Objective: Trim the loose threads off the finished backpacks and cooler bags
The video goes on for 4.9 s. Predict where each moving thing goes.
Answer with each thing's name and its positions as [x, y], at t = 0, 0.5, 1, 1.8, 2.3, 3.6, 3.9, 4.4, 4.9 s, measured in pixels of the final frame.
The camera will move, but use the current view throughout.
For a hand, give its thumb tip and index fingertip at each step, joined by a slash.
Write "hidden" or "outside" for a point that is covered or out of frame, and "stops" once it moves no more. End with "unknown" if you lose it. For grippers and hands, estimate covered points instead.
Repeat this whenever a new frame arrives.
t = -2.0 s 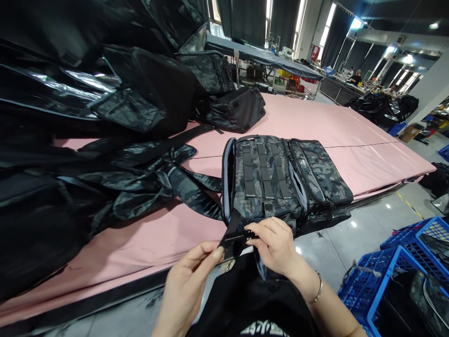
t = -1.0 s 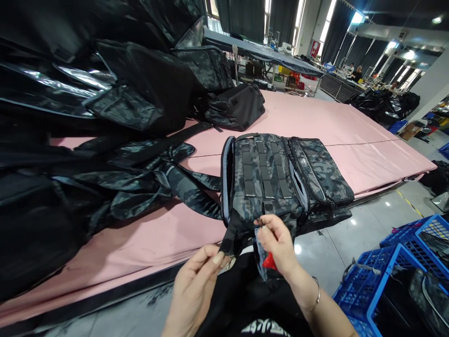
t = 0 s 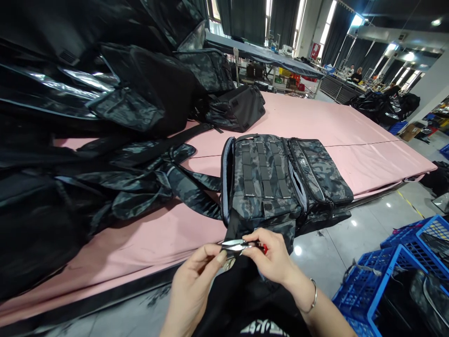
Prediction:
thread snips with red-wrapped handle: [245, 245] [261, 237] [286, 219] [277, 233] [275, 229] [275, 228] [276, 228] [276, 229] [283, 233]
left hand: [226, 254]/[221, 260] [235, 255]/[228, 259] [241, 251]/[233, 256] [263, 230]/[256, 229] [259, 225]/[258, 230] stops
right hand: [246, 249]/[243, 245] [248, 243]/[248, 235] [275, 213]/[274, 215] [274, 232]/[272, 230] [276, 235]/[278, 228] [278, 232]/[276, 229] [278, 233]/[277, 231] [278, 232]/[276, 229] [279, 226]/[277, 229]

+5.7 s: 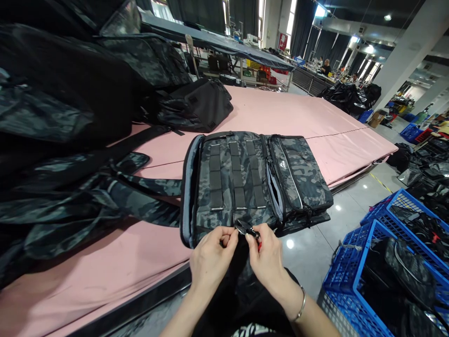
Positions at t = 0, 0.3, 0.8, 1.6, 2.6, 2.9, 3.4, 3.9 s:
thread snips with red-wrapped handle: [250, 232] [251, 233] [251, 231] [252, 234] [254, 226] [256, 224] [257, 225] [245, 225]
left hand: [234, 232]/[232, 238] [234, 232]/[232, 238] [234, 231]/[231, 237] [233, 232]/[231, 238] [234, 227]/[232, 232] [236, 215]/[231, 221] [228, 214]/[225, 221] [227, 214]/[224, 220]
right hand: [252, 237]/[251, 233] [252, 236]/[251, 234] [251, 236]/[251, 234] [251, 239]/[251, 235] [250, 229]/[255, 217] [252, 224]/[252, 220] [251, 228]/[254, 219] [244, 230]/[242, 222]

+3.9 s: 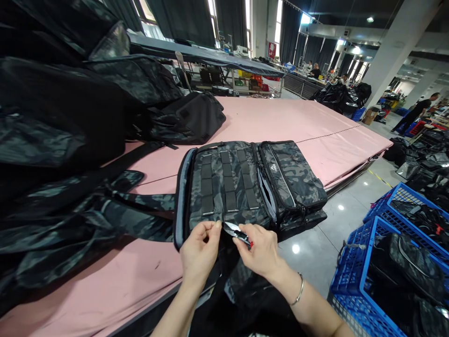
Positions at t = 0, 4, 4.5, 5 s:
camouflage backpack with webbing: [243, 195] [238, 229] stops
thread snips with red-wrapped handle: [239, 234] hidden [181, 211] [194, 207]
left hand: [220, 224]/[217, 231] [127, 208]/[141, 208] [134, 220]/[149, 211] [147, 219]/[159, 210]

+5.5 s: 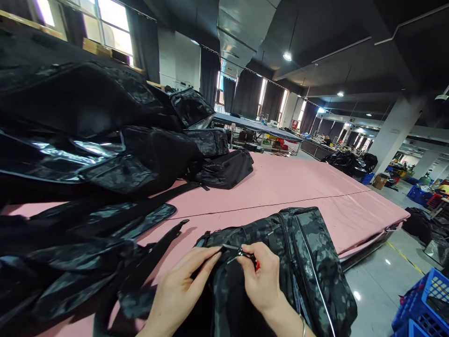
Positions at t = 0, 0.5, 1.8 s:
thread snips with red-wrapped handle: [243, 253] [246, 252] [259, 232]
left hand: [218, 261]/[221, 252] [225, 265]/[231, 254] [225, 254]/[221, 255]
right hand: [244, 257]/[242, 254] [236, 252]/[239, 263] [251, 243]/[259, 230]

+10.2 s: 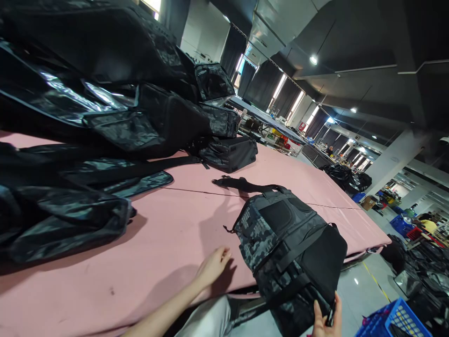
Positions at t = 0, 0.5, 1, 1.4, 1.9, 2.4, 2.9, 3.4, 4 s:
camouflage backpack with webbing: [289, 257] [291, 253] [265, 249] [268, 241] [271, 245] [281, 250] [281, 250] [281, 249] [285, 253]
thread snips with red-wrapped handle: hidden [357, 309] [357, 234] [247, 235] [256, 237] [252, 244] [249, 246] [263, 241] [255, 250]
left hand: [232, 250]/[232, 252] [240, 222]/[236, 228] [228, 216]/[208, 226] [212, 223]/[200, 216] [234, 223]/[227, 228] [233, 214]/[219, 223] [234, 226]/[221, 233] [241, 227]/[231, 228] [235, 221]/[221, 225]
right hand: [320, 302]/[336, 288] [348, 293]/[359, 283] [348, 227]/[343, 225] [240, 238]/[243, 232] [252, 240]/[251, 238] [247, 247]/[247, 243] [245, 249]/[244, 244] [260, 244]/[259, 240] [252, 252]/[251, 248]

